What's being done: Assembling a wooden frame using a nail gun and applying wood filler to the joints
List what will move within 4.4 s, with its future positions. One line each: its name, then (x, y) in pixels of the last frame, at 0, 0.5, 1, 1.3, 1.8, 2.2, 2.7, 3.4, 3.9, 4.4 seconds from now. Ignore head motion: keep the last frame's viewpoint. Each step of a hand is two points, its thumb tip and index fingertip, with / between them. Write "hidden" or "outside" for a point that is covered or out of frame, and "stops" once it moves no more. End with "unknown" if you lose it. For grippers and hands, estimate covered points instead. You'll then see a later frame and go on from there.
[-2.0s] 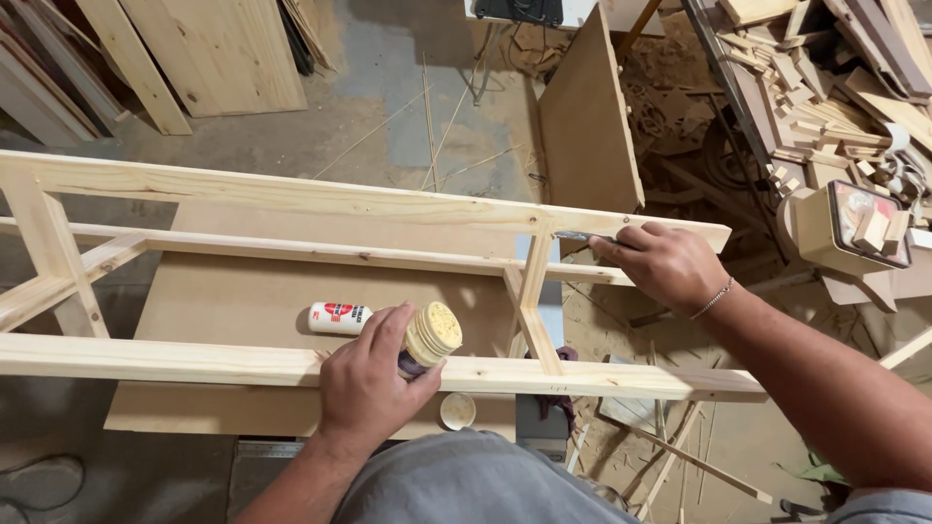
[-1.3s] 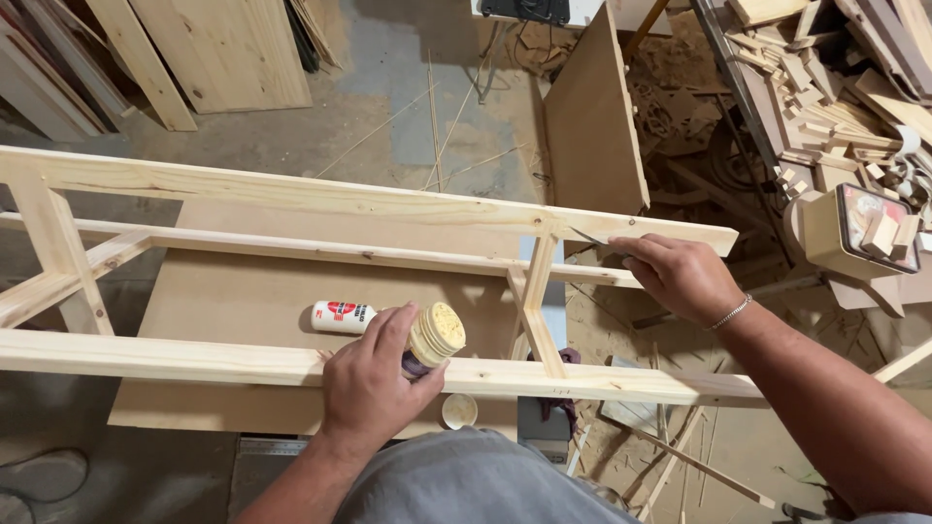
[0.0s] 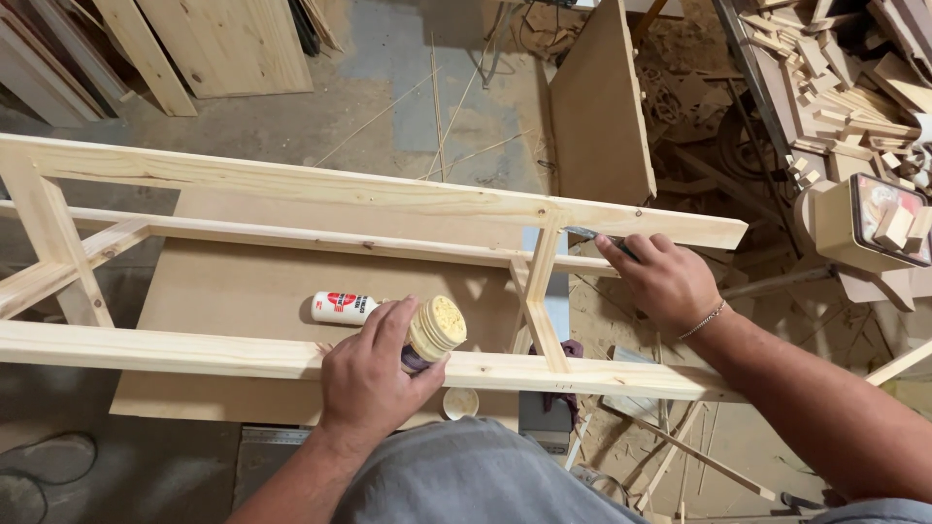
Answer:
open jar of yellow wood filler: (433, 332) (434, 331) (432, 332) (433, 332) (437, 332) (436, 327) (434, 329) (425, 357) (428, 355) (386, 357)
small knife with teal handle: (606, 239) (626, 249) (630, 249) (633, 249) (638, 249) (615, 257) (615, 236) (395, 248) (372, 253) (573, 253)
left hand: (442, 353)/(414, 299) (440, 352)/(413, 300) (440, 356)/(413, 297) (442, 358)/(413, 296) (443, 355)/(416, 298) (441, 348)/(416, 299) (441, 348)/(413, 299) (439, 376)/(401, 322) (439, 379)/(403, 324) (404, 384)/(361, 326)
right hand: (629, 276)/(600, 239) (637, 274)/(614, 254) (609, 230)/(614, 240) (590, 220)/(601, 230) (638, 256)/(617, 244) (619, 264)/(600, 250) (624, 241)/(608, 227) (415, 244)/(425, 240) (392, 253)/(403, 247) (564, 269)/(560, 242)

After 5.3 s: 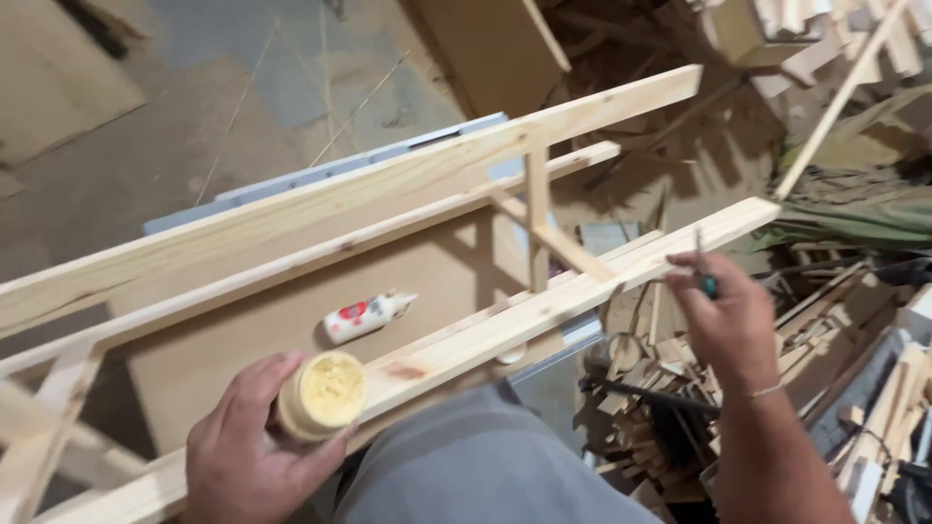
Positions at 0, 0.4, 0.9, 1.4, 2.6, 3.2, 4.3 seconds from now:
open jar of yellow wood filler: (322, 396) (269, 426) (196, 491) (209, 460) (406, 385) (469, 384) (470, 393)
small knife with teal handle: (703, 268) (415, 179) (375, 201) (345, 232) (654, 338) (643, 346) (603, 364)
long pine wooden frame: (313, 298) (313, 298) (324, 291) (302, 302) (320, 297) (341, 278) (351, 306)
left hand: (350, 419)/(288, 360) (304, 455)/(236, 391) (251, 501)/(148, 458) (261, 469)/(162, 433) (426, 426)/(394, 346) (481, 432)/(481, 362) (485, 436)/(479, 367)
right hand: (672, 274)/(670, 257) (413, 204)/(412, 127) (383, 192)/(351, 145) (360, 188)/(340, 162) (639, 318)/(643, 293) (622, 331)/(644, 307) (614, 410)/(606, 369)

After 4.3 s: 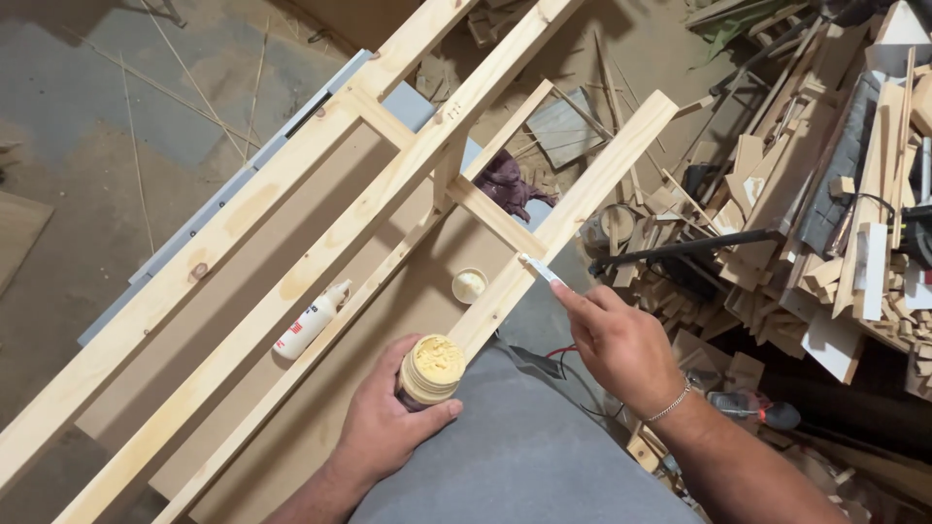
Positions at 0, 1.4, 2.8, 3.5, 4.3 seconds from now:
small knife with teal handle: (550, 278) (558, 296) (513, 350) (497, 362) (511, 376)
right hand: (578, 317)/(555, 283) (590, 316)/(564, 291) (546, 357)/(533, 341) (525, 358)/(515, 349) (537, 379)/(520, 361)

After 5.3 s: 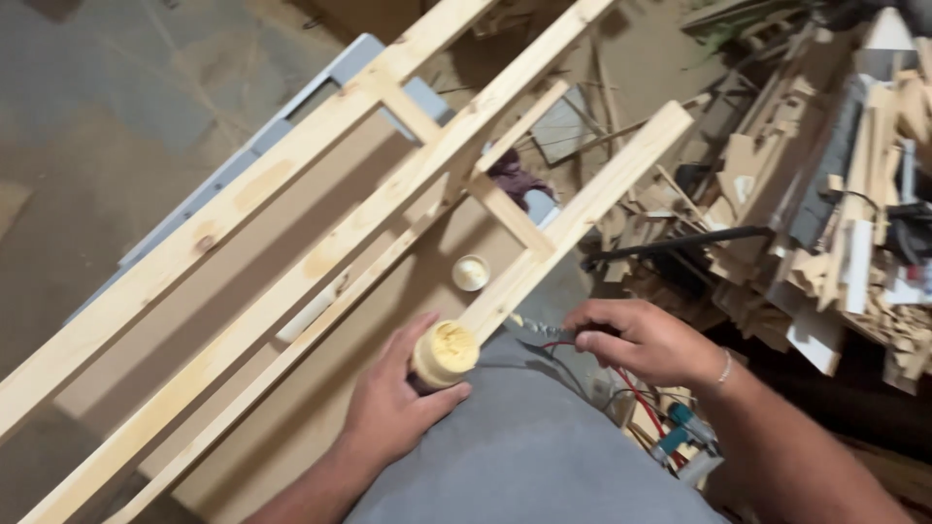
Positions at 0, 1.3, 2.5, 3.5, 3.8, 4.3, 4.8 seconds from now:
small knife with teal handle: (550, 330) (575, 264) (567, 273) (562, 274) (547, 278) (562, 271) (563, 262)
right hand: (579, 336)/(564, 328) (598, 294)/(582, 268) (587, 307)/(568, 277) (593, 303)/(572, 278) (582, 304)/(556, 279) (593, 296)/(571, 272) (594, 294)/(569, 268)

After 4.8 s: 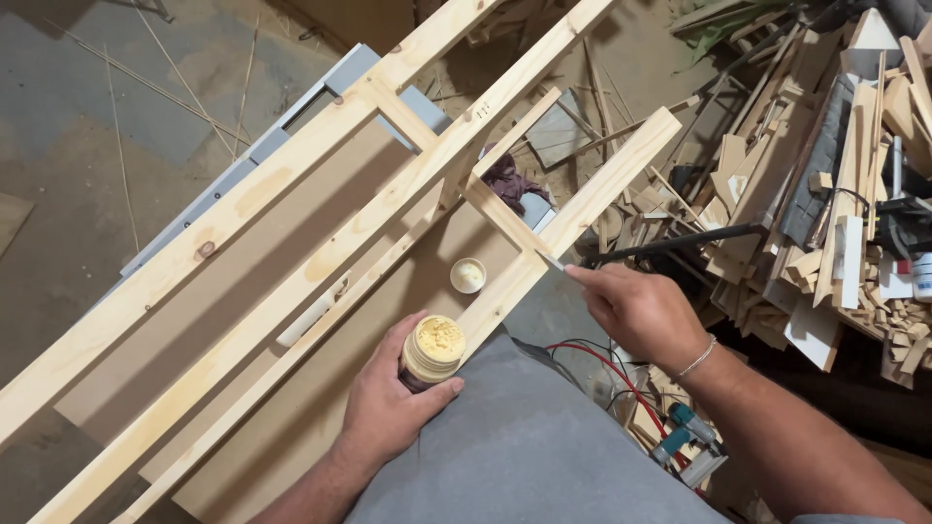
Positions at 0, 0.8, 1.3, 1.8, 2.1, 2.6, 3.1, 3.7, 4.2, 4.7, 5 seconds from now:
small knife with teal handle: (558, 265) (561, 256) (567, 269) (554, 267) (555, 262) (558, 253) (577, 248) (563, 256) (563, 261) (573, 263) (547, 275)
right hand: (589, 296)/(564, 271) (592, 289)/(570, 259) (595, 303)/(576, 279) (586, 295)/(564, 273) (589, 286)/(566, 263) (587, 281)/(567, 261) (611, 276)/(589, 254) (594, 280)/(569, 260) (597, 273)/(570, 260) (603, 283)/(575, 267) (586, 293)/(556, 271)

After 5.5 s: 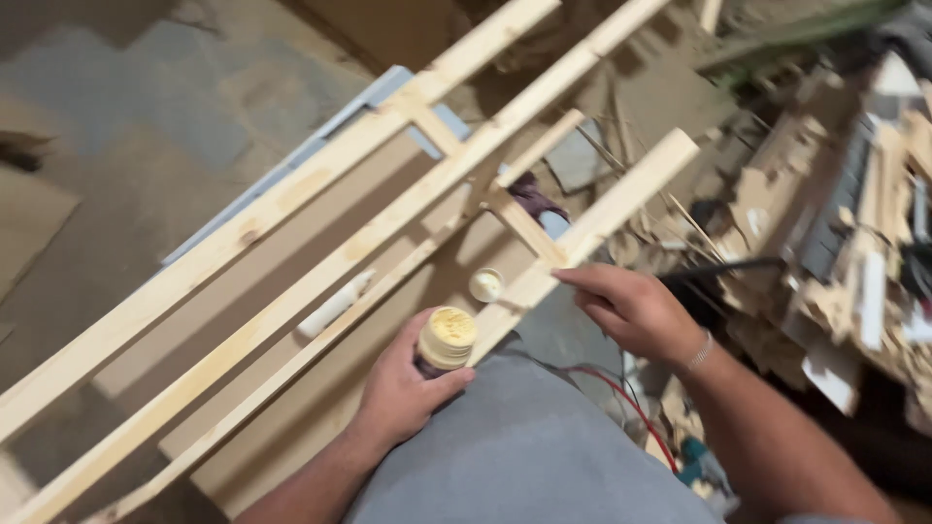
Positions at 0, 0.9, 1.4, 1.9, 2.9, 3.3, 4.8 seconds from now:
open jar of yellow wood filler: (446, 341) (276, 456) outside outside outside outside outside
small knife with teal handle: (530, 267) (479, 236) (468, 249) (488, 217) (361, 395) (358, 400) outside
long pine wooden frame: (299, 313) (299, 313) (290, 334) (328, 317) (256, 386) (228, 404) (108, 509)
left hand: (471, 375)/(444, 313) (312, 487)/(237, 434) outside outside outside outside outside
right hand: (580, 300)/(557, 275) (488, 256)/(488, 242) (471, 277)/(476, 240) (495, 249)/(482, 204) (371, 435)/(350, 373) (369, 437)/(348, 379) outside

